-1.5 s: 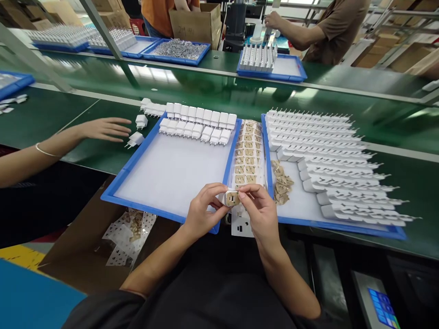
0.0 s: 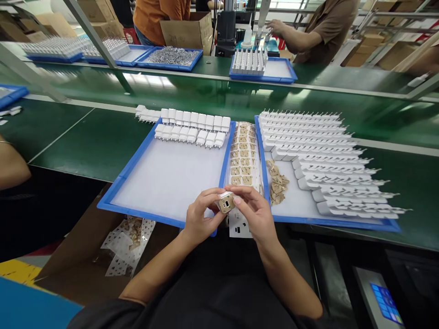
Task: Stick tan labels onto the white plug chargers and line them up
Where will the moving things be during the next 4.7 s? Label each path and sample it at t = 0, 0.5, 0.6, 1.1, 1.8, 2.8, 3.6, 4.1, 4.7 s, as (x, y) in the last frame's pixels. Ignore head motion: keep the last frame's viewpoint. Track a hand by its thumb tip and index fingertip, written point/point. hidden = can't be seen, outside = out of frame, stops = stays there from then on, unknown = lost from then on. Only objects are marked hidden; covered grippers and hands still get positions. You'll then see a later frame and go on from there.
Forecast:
white plug charger: (226, 199) (215, 191) (202, 180) (151, 145) (152, 149) stops
white plug charger: hidden hidden hidden hidden hidden hidden (268, 181) (241, 197) (238, 199)
tan label: (226, 204) (281, 188) hidden hidden hidden hidden hidden hidden hidden
tan label: hidden hidden hidden hidden hidden (263, 200) (275, 210) (245, 216) (243, 203)
left hand: (225, 208)/(221, 199) (218, 196)/(212, 184) (207, 182)/(201, 171) (159, 142)/(150, 146) (246, 186)/(253, 182) (253, 180)/(255, 172) (271, 182)/(258, 171) (244, 209)/(245, 190) (237, 209)/(236, 192)
right hand: (234, 199)/(230, 192) (283, 192)/(285, 187) (285, 190)/(286, 185) (288, 189)/(286, 184) (250, 191)/(251, 187) (273, 199)/(270, 199) (283, 206)/(285, 207) (252, 210)/(252, 211) (252, 198)/(253, 198)

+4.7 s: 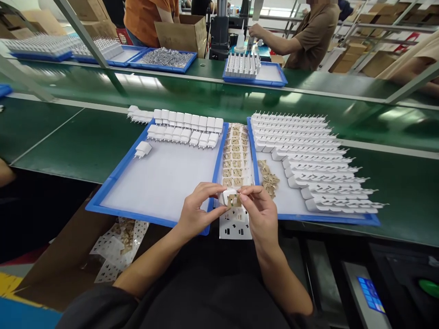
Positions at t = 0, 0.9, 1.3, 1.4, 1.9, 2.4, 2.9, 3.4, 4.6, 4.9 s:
white plug charger: (229, 196) (228, 199) (227, 195) (226, 194) (227, 194) (226, 197) hidden hidden (151, 150) (151, 150)
tan label: (234, 200) (229, 201) (229, 199) (228, 203) (231, 205) (230, 211) hidden hidden hidden hidden
left hand: (228, 206)/(227, 190) (228, 208)/(229, 193) (228, 206)/(226, 196) (229, 206)/(228, 200) (229, 207)/(229, 204) (223, 205)/(222, 190) (165, 150)/(160, 151) (178, 147)/(170, 143) (266, 166)/(266, 154) (283, 158)/(284, 149)
right hand: (242, 195)/(243, 196) (234, 196)/(236, 195) (237, 195)/(236, 190) (235, 196)/(236, 192) (235, 199)/(236, 195) (238, 214)/(236, 216) (275, 183)/(275, 175) (253, 186)/(248, 182) (264, 193)/(261, 194) (265, 193)/(263, 195)

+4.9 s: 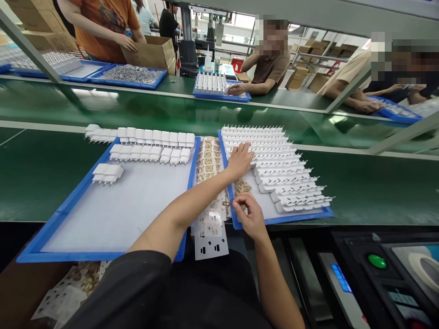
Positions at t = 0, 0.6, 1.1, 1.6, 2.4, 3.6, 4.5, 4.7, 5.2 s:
white plug charger: hidden (203, 206) (191, 211) (191, 220) (187, 225) (173, 209) (123, 171) stops
tan label: (228, 203) (208, 228) (198, 239) (198, 219) (196, 222) (239, 190) hidden hidden hidden
left hand: (251, 166)/(251, 157) (200, 214)/(205, 197) (195, 224)/(196, 198) (194, 232)/(196, 207) (196, 235)/(194, 213) (177, 215)/(175, 200) (171, 173)/(174, 167) (202, 187)/(209, 182) (206, 189)/(214, 185)
right hand: (236, 203)/(234, 204) (216, 222)/(217, 223) (203, 229)/(204, 230) (206, 210)/(206, 210) (205, 211)/(207, 208) (243, 193)/(245, 188) (216, 194)/(216, 188) (214, 194)/(215, 189) (214, 193)/(212, 194)

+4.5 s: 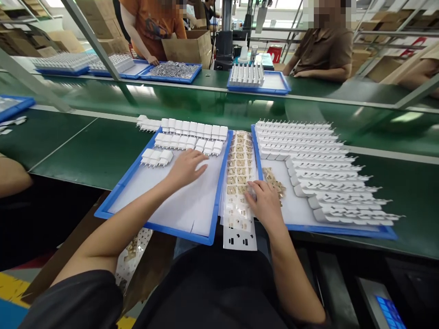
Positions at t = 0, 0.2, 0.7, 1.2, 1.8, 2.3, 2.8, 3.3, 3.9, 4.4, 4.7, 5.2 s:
white plug charger: hidden hidden hidden hidden (277, 188) (237, 202) (235, 206) (235, 207) (236, 206) (232, 198) (235, 201) (231, 207)
tan label: hidden hidden hidden (259, 216) (273, 212) (239, 224) (239, 211) (238, 210) (237, 208) (238, 210) (238, 212) (232, 212)
left hand: (206, 164)/(208, 159) (234, 182)/(240, 177) (237, 184)/(245, 181) (280, 188)/(280, 175) (283, 193)/(275, 177) (239, 213)/(244, 194) (235, 214)/(238, 197) (234, 216)/(239, 197) (233, 215)/(237, 200) (233, 211)/(239, 205) (234, 213)/(239, 206) (232, 217)/(231, 205)
right hand: (247, 191)/(247, 184) (244, 190)/(245, 186) (245, 189)/(243, 190) (268, 216)/(266, 217) (282, 213)/(280, 212) (249, 220)/(246, 221) (251, 207)/(248, 207) (249, 205)/(246, 205) (244, 203)/(245, 197) (238, 208)/(238, 203) (242, 206)/(238, 203) (242, 204)/(238, 197)

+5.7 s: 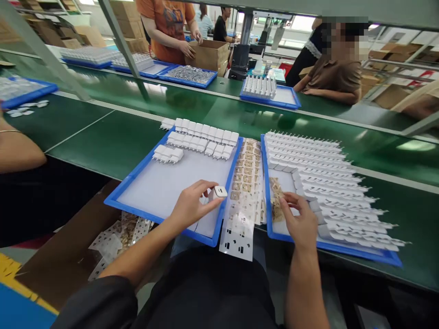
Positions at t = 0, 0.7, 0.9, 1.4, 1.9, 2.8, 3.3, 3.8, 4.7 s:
white plug charger: (218, 194) (184, 157) stops
tan label: hidden hidden hidden hidden hidden (235, 213) (265, 218) (261, 220) (258, 219)
left hand: (220, 197)/(218, 186) (191, 152)/(182, 153) (203, 159)/(200, 153) (241, 190)/(248, 188) (237, 191)/(247, 188) (236, 187)/(244, 188) (248, 273)/(267, 259) (259, 293)/(268, 301) unknown
right hand: (279, 201)/(281, 197) (263, 199)/(257, 195) (240, 197)/(238, 189) (243, 197)/(240, 192) (241, 200)/(240, 192) (240, 215)/(242, 208) (268, 213)/(270, 221) (275, 223)/(270, 215) (262, 216)/(260, 215)

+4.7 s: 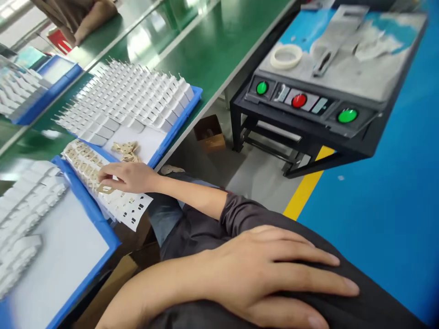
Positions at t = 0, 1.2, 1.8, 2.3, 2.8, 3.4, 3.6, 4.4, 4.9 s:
white plug charger: hidden hidden (73, 149) (58, 246) (26, 234) (47, 221) (49, 224) (42, 224) (42, 226)
tan label: (105, 187) (127, 173) (125, 167) (117, 168) (110, 169) (35, 240) (36, 245) (33, 224) (31, 226)
left hand: outside/(349, 303) (117, 117)/(105, 113) (85, 158)/(67, 143) (52, 252)/(59, 237) (13, 242)/(33, 225) (45, 230)/(46, 215) (51, 228)/(49, 213) (55, 229)/(27, 219) (59, 228)/(25, 220)
right hand: (103, 182)/(101, 183) (121, 161)/(127, 165) (122, 157)/(127, 161) unknown

